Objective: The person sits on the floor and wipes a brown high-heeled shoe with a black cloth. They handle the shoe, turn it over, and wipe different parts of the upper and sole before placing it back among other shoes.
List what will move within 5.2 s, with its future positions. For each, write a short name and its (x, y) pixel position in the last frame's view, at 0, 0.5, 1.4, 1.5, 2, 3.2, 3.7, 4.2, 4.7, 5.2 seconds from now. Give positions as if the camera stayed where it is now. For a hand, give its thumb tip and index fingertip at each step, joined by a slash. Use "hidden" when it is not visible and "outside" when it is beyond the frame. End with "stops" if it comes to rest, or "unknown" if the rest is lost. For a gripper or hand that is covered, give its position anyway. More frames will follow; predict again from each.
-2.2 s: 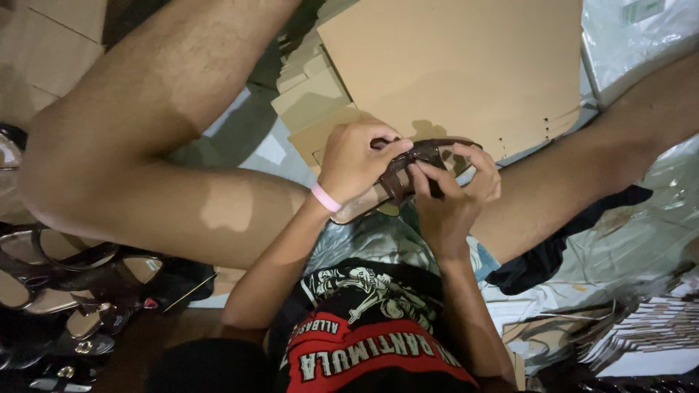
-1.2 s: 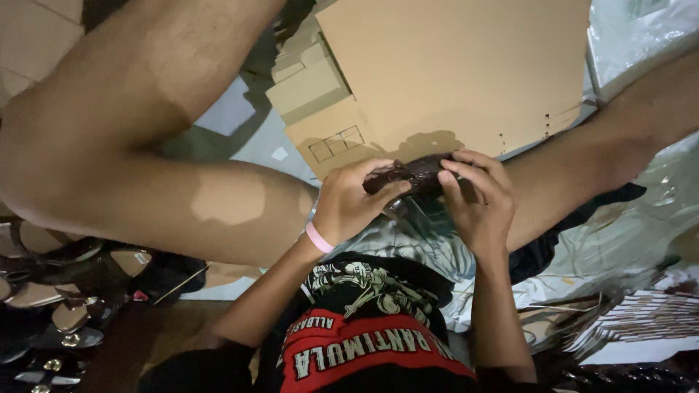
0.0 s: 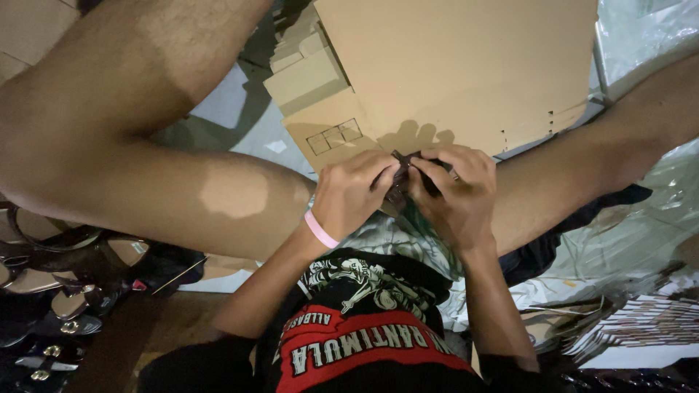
brown strappy pointed sandal: (406, 175) (409, 175) (415, 180) (414, 180) (416, 181) (419, 176) (425, 177) (416, 179) (415, 178) (418, 182)
left hand: (394, 170)/(394, 163) (392, 172)/(391, 163) (405, 196)/(390, 158) (405, 196)/(392, 157) (403, 195)/(394, 158) (401, 152)/(396, 156) (411, 176)/(404, 147) (406, 188)/(399, 151) (405, 188)/(396, 151) (397, 180)/(393, 169)
right hand: (414, 170)/(416, 162) (413, 170)/(418, 164) (450, 177)/(453, 163) (447, 178)/(451, 163) (448, 166)/(451, 159) (418, 184)/(427, 185) (427, 193)/(449, 178) (421, 184)/(432, 169) (418, 184)/(429, 170) (445, 185)/(453, 171)

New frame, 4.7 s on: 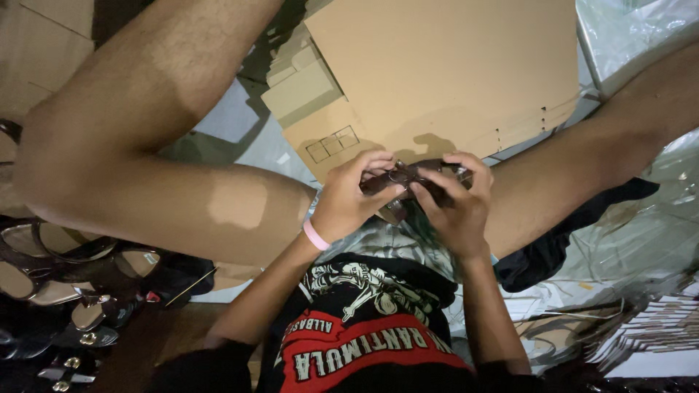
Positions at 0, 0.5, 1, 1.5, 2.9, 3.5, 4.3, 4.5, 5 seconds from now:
brown strappy pointed sandal: (408, 180) (412, 185) (412, 185) (394, 111) outside outside outside stops
brown strappy pointed sandal: hidden hidden hidden hidden (28, 223) (28, 223) (28, 223) (28, 223) (35, 205)
left hand: (401, 191)/(391, 156) (393, 184)/(388, 173) (393, 229)/(386, 163) (317, 146)/(297, 102) (258, 58)/(257, 39) outside (227, 169)/(229, 155) (241, 187)/(240, 174) (255, 183)/(246, 164)
right hand: (415, 187)/(424, 172) (442, 187)/(449, 173) (450, 198)/(455, 180) (434, 135)/(456, 98) outside unknown

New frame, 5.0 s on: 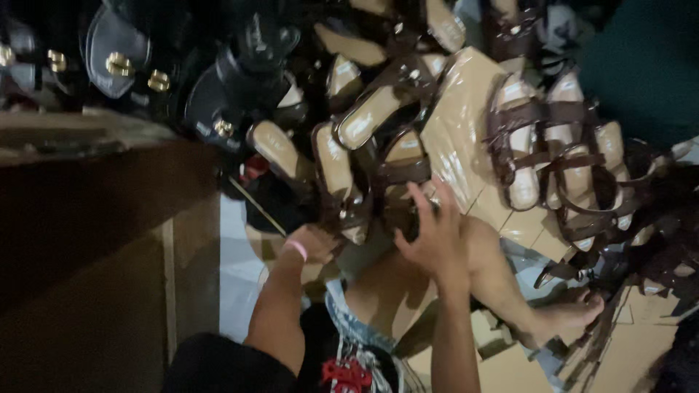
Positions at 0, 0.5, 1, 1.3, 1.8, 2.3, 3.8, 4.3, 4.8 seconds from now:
brown strappy pointed sandal: (404, 180) (579, 200) (579, 165) stops
brown sandal with pearl: (341, 180) (341, 180) (343, 175) (378, 215) (365, 187) (362, 197) stops
brown sandal with pearl: (388, 100) (388, 100) (388, 100) (388, 100) (388, 100) (388, 100) (371, 137) (382, 82) (382, 82)
left hand: (338, 254)/(347, 239) (342, 253)/(351, 240) (345, 253)/(343, 242) (349, 253)/(361, 240) (346, 257)/(355, 242) (340, 256)/(341, 244) (330, 255)/(344, 234) (320, 246)/(335, 231) (326, 247)/(334, 231)
right hand: (411, 226)/(424, 187) (577, 204)/(608, 183) (324, 226)/(341, 186) (361, 242)/(388, 219) (337, 206)/(375, 194) (330, 160)/(386, 132) (333, 193)/(363, 174) (468, 147)/(534, 148) (496, 176)/(568, 165)

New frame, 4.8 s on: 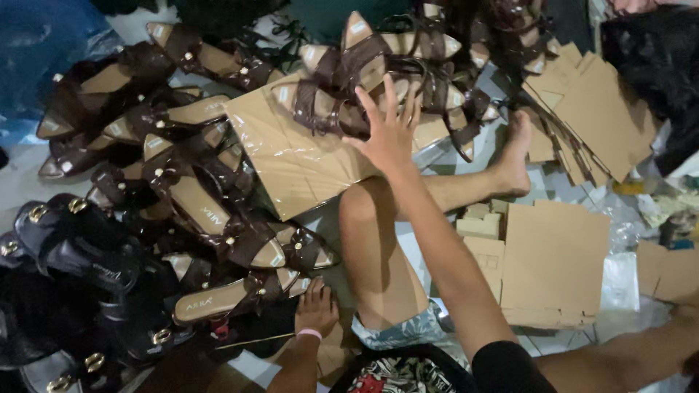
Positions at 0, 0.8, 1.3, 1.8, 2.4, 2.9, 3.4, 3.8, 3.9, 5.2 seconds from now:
brown strappy pointed sandal: (366, 68) (366, 68) (366, 68) (366, 68) (366, 68) (377, 74) (383, 78) stops
brown sandal with pearl: (194, 194) (194, 194) (194, 194) (194, 194) (194, 194) (194, 194) (194, 194) (194, 194) (194, 194) (232, 182)
plastic-wrapped pack of shoe boxes: (322, 147) (322, 147) (322, 147) (340, 128) (328, 131) stops
left hand: (336, 297)/(328, 282) (336, 276)/(322, 265) (305, 171)/(234, 181) (312, 193)/(272, 190) (362, 228)/(351, 215) (368, 240)/(359, 229) (367, 240)/(360, 231) (371, 228)/(366, 220) (372, 225)/(367, 217) (257, 319)/(251, 333)
right hand: (346, 140)/(360, 89) (438, 165)/(454, 137) (435, 157)/(462, 120) (433, 154)/(456, 125) (393, 113)/(404, 83) (384, 125)/(394, 107) (394, 121)/(402, 103) (386, 175)/(388, 151) (377, 196)/(376, 173) (274, 239)/(272, 197)

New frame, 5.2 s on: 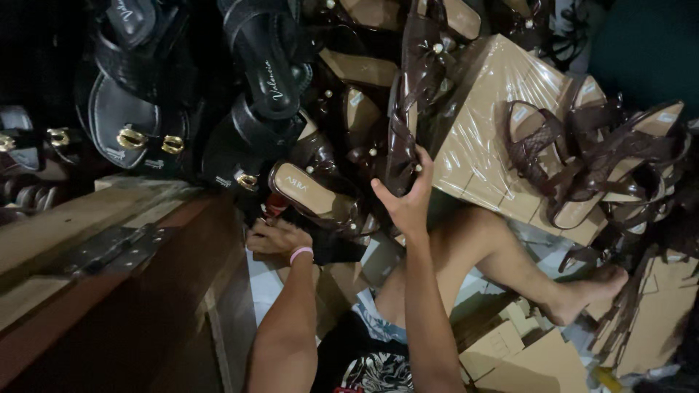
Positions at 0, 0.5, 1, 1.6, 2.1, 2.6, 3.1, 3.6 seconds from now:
brown sandal with pearl: (411, 104) (385, 102) (385, 95) stops
plastic-wrapped pack of shoe boxes: (519, 142) (519, 142) (519, 142) (519, 142) (513, 154) (520, 156) (519, 182) (523, 241)
stack of flat cardboard box blanks: (513, 355) (513, 355) (513, 355) (486, 353) (513, 358) stops
left hand: (273, 214)/(258, 220) (275, 222)/(257, 221) (265, 214)/(252, 219) (325, 235)/(315, 219) (463, 171)/(441, 146) (507, 148)/(468, 140) (530, 42)/(489, 60) (363, 186)/(392, 154)
right hand: (376, 181)/(414, 147) (360, 180)/(417, 148) (374, 194)/(396, 162) outside (564, 276)/(596, 270) (587, 233)/(609, 230) (598, 322)/(637, 305) outside

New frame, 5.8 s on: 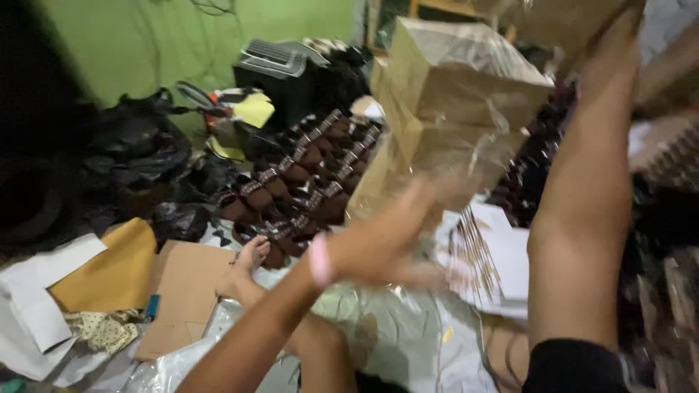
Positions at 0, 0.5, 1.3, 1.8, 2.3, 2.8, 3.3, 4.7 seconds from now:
left hand: (429, 261)/(436, 187) (183, 373)/(176, 360) outside outside outside outside outside outside

